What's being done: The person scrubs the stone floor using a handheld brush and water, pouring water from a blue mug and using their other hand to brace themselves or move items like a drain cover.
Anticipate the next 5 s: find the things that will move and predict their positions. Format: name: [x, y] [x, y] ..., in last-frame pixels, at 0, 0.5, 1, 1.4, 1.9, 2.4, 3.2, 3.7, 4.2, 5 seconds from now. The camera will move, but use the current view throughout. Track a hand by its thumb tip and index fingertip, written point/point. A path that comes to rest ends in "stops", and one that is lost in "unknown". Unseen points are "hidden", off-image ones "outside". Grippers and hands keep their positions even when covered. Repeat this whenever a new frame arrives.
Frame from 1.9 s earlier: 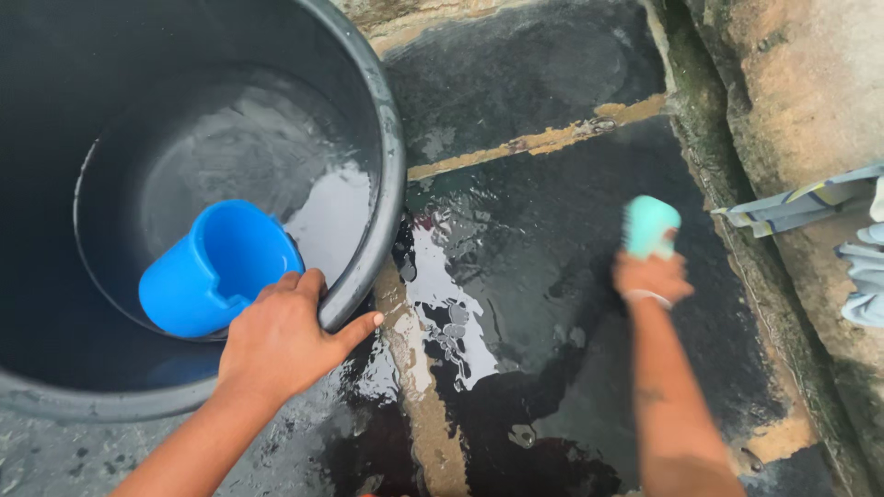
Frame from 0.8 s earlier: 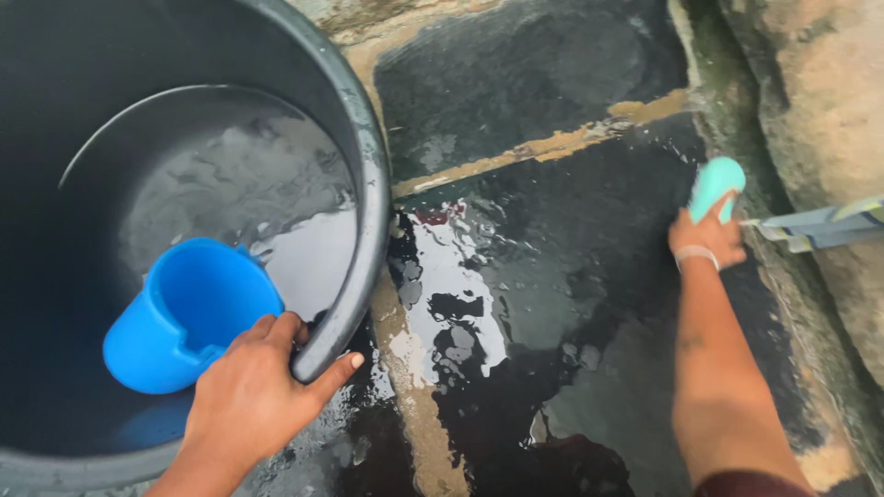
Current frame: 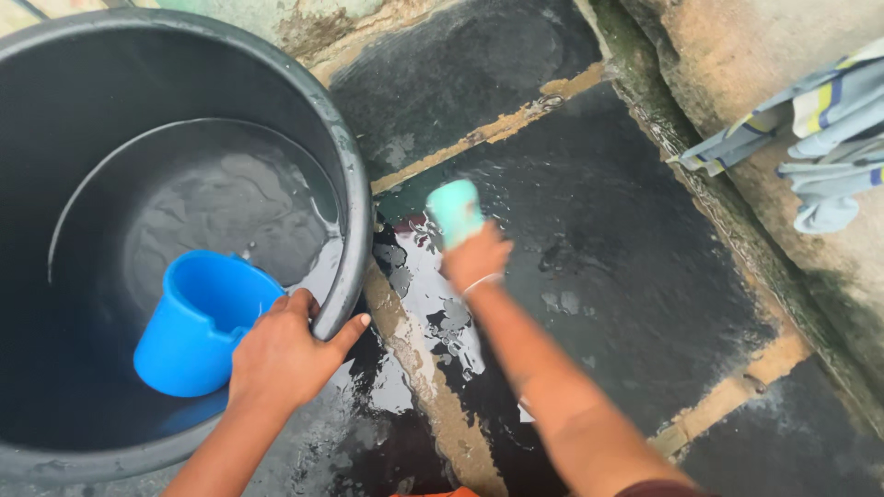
mint green scrub brush: [457, 215] [680, 345] [432, 460] [727, 406] [477, 484] [781, 327] [438, 382] [625, 403] [582, 356] [575, 432]
blue plastic mug: [206, 323] [206, 323] [206, 323] [206, 323] [206, 323] [206, 323] [206, 323] [206, 323] [206, 323] [249, 317]
large black plastic tub: [149, 246] [158, 270] [184, 289] [225, 290] [250, 281] [264, 255] [221, 281] [140, 312] [111, 309] [197, 258]
left hand: [363, 323]/[308, 322] [358, 332]/[304, 329] [342, 335]/[296, 335] [346, 329]/[300, 342] [330, 324]/[281, 338] [335, 316]/[285, 337] [341, 335]/[291, 348] [346, 345]/[301, 349] [352, 356]/[304, 357] [264, 312]/[249, 263]
right hand: [458, 246]/[479, 210] [643, 367]/[685, 361] outside/[455, 461] [684, 428]/[727, 410] outside/[488, 469] [754, 349]/[796, 336] [461, 417]/[448, 376] [600, 432]/[639, 425] [572, 392]/[603, 357] [559, 468]/[593, 423]

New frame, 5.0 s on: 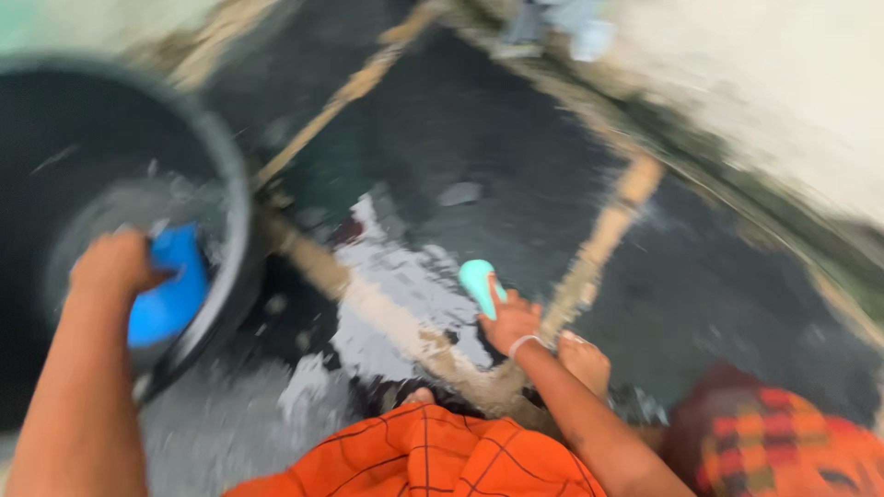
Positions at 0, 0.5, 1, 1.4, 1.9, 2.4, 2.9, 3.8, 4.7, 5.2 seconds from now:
mint green scrub brush: [482, 287] [523, 303] [583, 330] [655, 382] [805, 457] [730, 364] [681, 340] [711, 326] [712, 378] [661, 364]
blue plastic mug: [166, 287] [208, 237] [370, 299] [538, 363] [778, 455] [643, 306] [507, 223] stops
left hand: [177, 278]/[148, 243] [266, 244]/[256, 216] [289, 241]/[283, 217] [410, 263]/[410, 239] [766, 495]/[744, 454] [618, 326]/[614, 317] [521, 251]/[502, 204] [597, 373]/[582, 288] [586, 367]/[580, 288] [570, 355]/[578, 293]
right hand: [481, 320]/[493, 275] [524, 323]/[539, 290] [584, 349]/[602, 327] [665, 395]/[648, 389] [822, 473]/[800, 457] [722, 371]/[729, 379] [673, 371]/[687, 356] [691, 352]/[734, 334] [691, 402]/[728, 391] [635, 398]/[645, 387]

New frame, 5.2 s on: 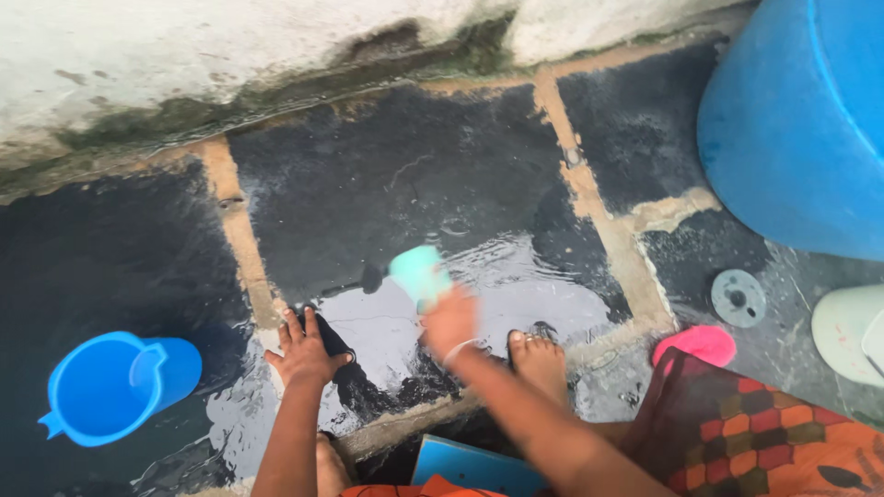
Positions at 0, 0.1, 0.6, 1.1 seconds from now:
mint green scrub brush: [421, 276] [363, 312] [645, 231] [359, 227]
right hand: [430, 324]/[429, 307] [379, 345]/[373, 306] [618, 243]/[662, 229] [379, 250]/[372, 209]

